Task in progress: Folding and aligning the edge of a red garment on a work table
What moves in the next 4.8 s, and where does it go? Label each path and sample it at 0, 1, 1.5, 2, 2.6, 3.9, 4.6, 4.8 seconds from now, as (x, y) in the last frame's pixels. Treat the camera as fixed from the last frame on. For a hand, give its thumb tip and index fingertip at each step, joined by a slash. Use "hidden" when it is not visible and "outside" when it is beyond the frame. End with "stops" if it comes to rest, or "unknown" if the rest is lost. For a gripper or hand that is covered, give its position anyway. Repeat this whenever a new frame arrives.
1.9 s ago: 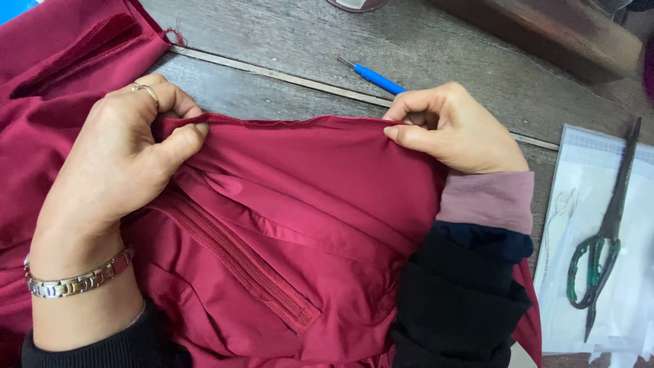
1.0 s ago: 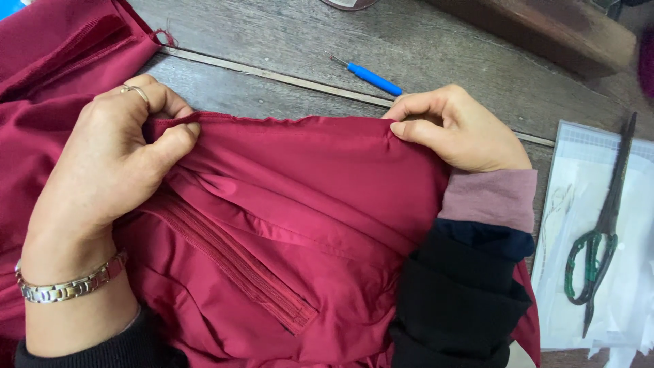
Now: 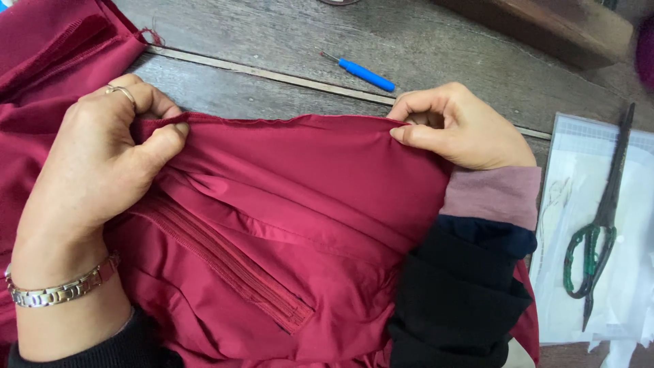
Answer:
right hand: (393, 131)/(389, 138) (370, 146)/(367, 151) (382, 139)/(381, 147) (400, 134)/(383, 137) (384, 136)/(374, 143) (388, 136)/(374, 137) (380, 131)/(374, 140) (384, 131)/(382, 140)

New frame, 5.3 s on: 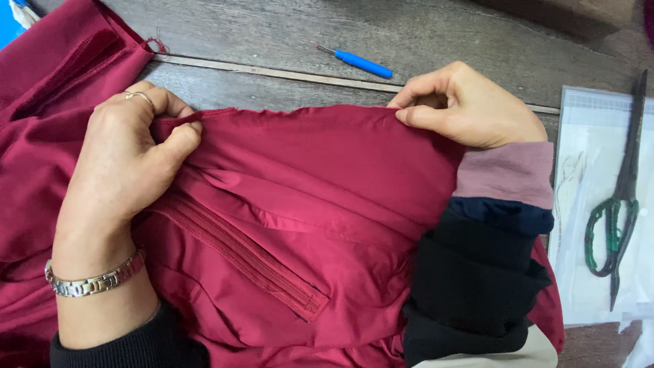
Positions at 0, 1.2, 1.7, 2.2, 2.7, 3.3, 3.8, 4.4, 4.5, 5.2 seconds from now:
red zippered garment: (257, 224) (258, 223) (252, 219) (245, 220) (237, 221) (240, 221) (241, 220) (237, 223) stops
left hand: (192, 128)/(190, 125) (187, 130)/(189, 127) (201, 113)/(201, 120) (199, 109)/(200, 129) (187, 98)/(189, 120) (99, 63)/(135, 72) (173, 113)/(167, 91) (184, 121)/(194, 111) (186, 115)/(194, 109) (179, 105)/(176, 111)
right hand: (401, 115)/(385, 120) (402, 111)/(390, 117) (370, 68)/(347, 69) (261, 114)/(234, 97) (245, 116)/(243, 122) (245, 114)/(247, 122) (248, 110)/(250, 120) (248, 112)/(250, 122) (247, 112)/(250, 122) (234, 126)/(229, 119)

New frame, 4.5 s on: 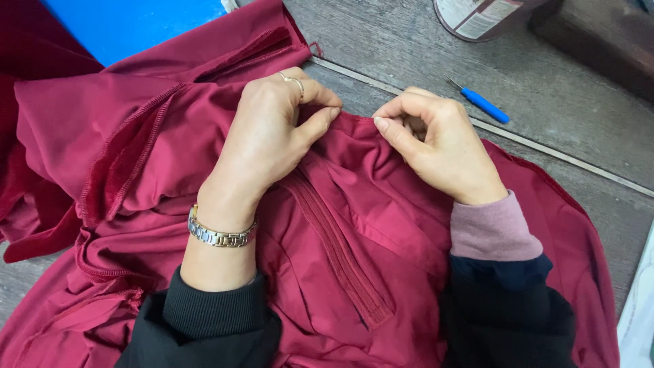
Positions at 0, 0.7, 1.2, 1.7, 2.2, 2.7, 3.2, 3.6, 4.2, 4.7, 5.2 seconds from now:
left hand: (331, 112)/(339, 108) (338, 103)/(334, 108) (282, 74)/(263, 84) (340, 133)/(344, 116) (348, 114)/(337, 117) (362, 93)/(352, 110) (353, 92)/(338, 111) (360, 101)/(359, 100) (356, 126)/(350, 135) (345, 118)/(338, 130) (356, 133)/(351, 133)
right hand: (378, 122)/(375, 131) (365, 131)/(361, 124) (366, 131)/(365, 130) (364, 131)/(365, 131) (363, 128)/(357, 123) (361, 128)/(357, 132) (362, 134)/(360, 136) (373, 134)/(365, 132) (365, 137)/(363, 137) (394, 137)/(384, 140) (365, 137)/(360, 139)

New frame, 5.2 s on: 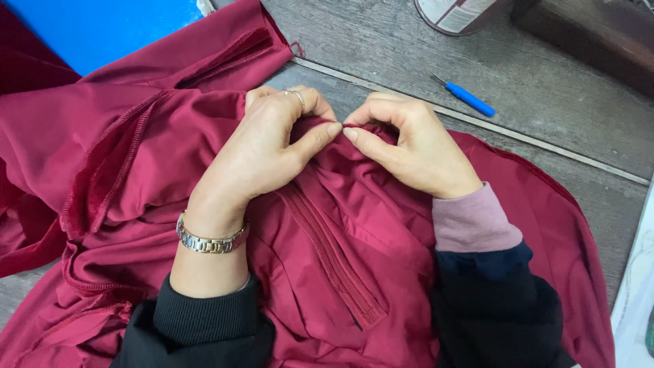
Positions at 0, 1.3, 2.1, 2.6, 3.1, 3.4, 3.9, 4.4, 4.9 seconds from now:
left hand: (338, 130)/(333, 130) (332, 122)/(324, 133) (324, 115)/(318, 123) (323, 116)/(317, 124) (322, 114)/(315, 122) (322, 115)/(316, 122) (322, 115)/(314, 122) (313, 112)/(309, 117) (310, 112)/(304, 117)
right hand: (348, 134)/(344, 136) (364, 134)/(351, 126) (389, 128)/(387, 134) (391, 132)/(387, 138) (407, 131)/(396, 134) (398, 131)/(396, 142) (435, 136)/(430, 143) (434, 138)/(418, 139) (425, 140)/(421, 147)

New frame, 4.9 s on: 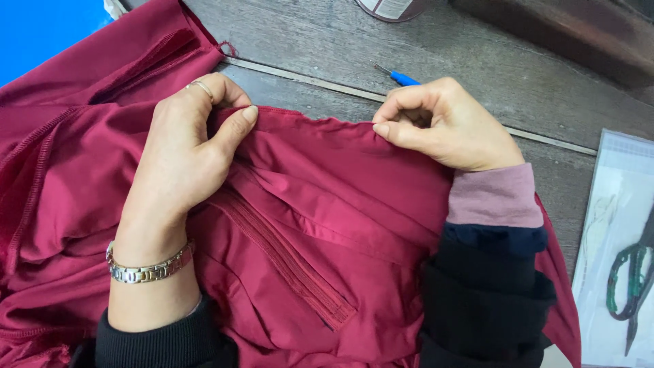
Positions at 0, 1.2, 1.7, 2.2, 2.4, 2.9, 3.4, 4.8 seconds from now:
left hand: (251, 114)/(245, 119) (257, 116)/(255, 120) (267, 120)/(266, 129) (281, 129)/(280, 130) (280, 128)/(275, 132) (270, 123)/(265, 132) (264, 122)/(259, 129) (253, 122)/(248, 129)
right hand: (376, 132)/(374, 139) (399, 96)/(380, 88) (307, 132)/(294, 131) (292, 131)/(291, 135) (299, 131)/(301, 139) (331, 127)/(331, 139) (369, 129)/(365, 136) (395, 132)/(393, 139)

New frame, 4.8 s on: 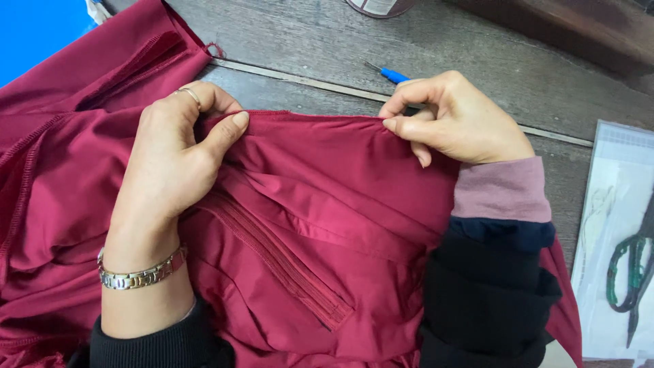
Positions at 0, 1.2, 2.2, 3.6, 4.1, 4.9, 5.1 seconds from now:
left hand: (243, 119)/(238, 126) (239, 119)/(235, 126) (242, 119)/(238, 123) (271, 142)/(259, 143) (259, 129)/(250, 138) (252, 129)/(248, 138) (253, 128)/(249, 136)
right hand: (386, 126)/(385, 132) (384, 124)/(380, 130) (372, 116)/(362, 112) (281, 143)/(283, 150) (316, 130)/(320, 139) (360, 127)/(350, 125) (338, 136)/(331, 128)

